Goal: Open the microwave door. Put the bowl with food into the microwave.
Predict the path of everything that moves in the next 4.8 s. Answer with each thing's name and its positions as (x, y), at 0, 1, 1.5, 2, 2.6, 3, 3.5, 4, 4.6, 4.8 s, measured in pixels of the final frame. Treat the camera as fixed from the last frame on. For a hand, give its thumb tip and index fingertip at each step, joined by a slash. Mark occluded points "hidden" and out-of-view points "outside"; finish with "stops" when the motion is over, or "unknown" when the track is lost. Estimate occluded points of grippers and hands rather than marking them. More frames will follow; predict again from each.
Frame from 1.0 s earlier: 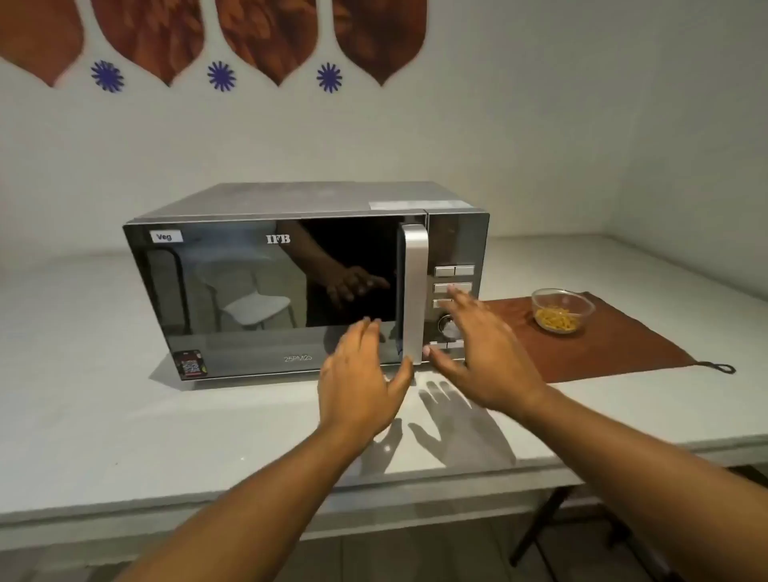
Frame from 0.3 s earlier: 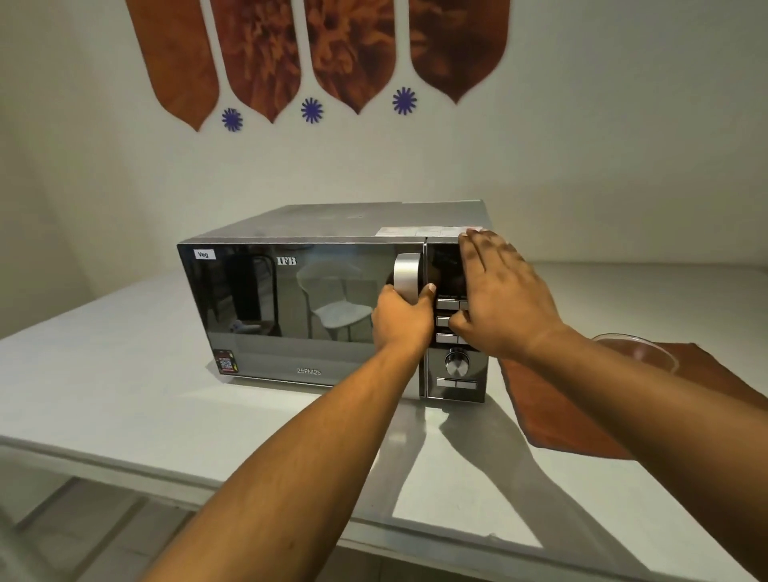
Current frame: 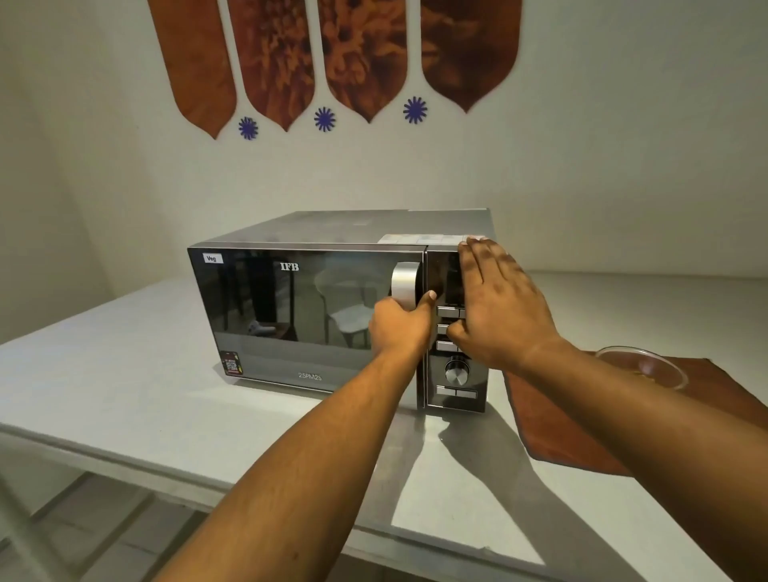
microwave door with silver handle: (312, 324) (253, 361) (211, 343) (134, 389) stops
glass bowl of yellow food: (642, 368) (642, 368) (642, 368) (642, 368) (634, 379) (611, 393) (413, 446) (338, 330) (347, 311) (349, 312)
left hand: (431, 291)/(421, 312) (53, 489)/outside (45, 541)/outside (436, 469)/(411, 396) (477, 471)/(455, 425) (461, 467)/(442, 413) (349, 399)/(350, 377) (336, 361)/(311, 302) (349, 309)/(330, 286) (352, 312)/(329, 289)
right hand: (449, 318)/(465, 242) (433, 329)/(468, 248) (427, 360)/(456, 282) (611, 451)/(628, 394) (636, 402)/(656, 375) (624, 412)/(644, 414) (434, 498)/(427, 449) (332, 341)/(352, 303) (359, 293)/(350, 290) (362, 299)/(355, 294)

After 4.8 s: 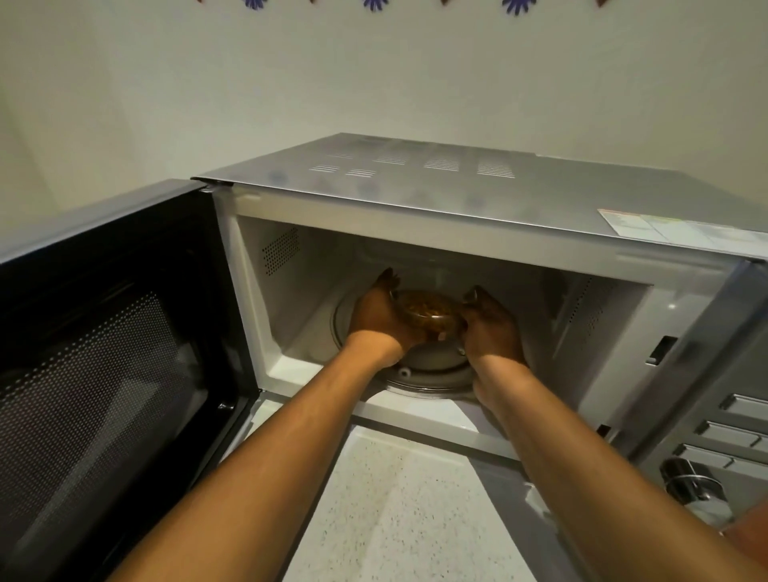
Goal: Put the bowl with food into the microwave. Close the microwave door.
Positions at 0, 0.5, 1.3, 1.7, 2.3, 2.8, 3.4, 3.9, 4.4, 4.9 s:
microwave door with silver handle: (102, 384) (102, 384) (102, 384) (102, 384) (78, 409) (69, 457) (340, 541) (398, 375) (403, 361) (408, 366)
left hand: (442, 317)/(396, 269) (436, 321)/(395, 271) (467, 489)/(409, 403) outside/(404, 557) unknown
right hand: (461, 300)/(450, 289) (463, 306)/(449, 294) (518, 487)/(510, 458) outside outside outside unknown

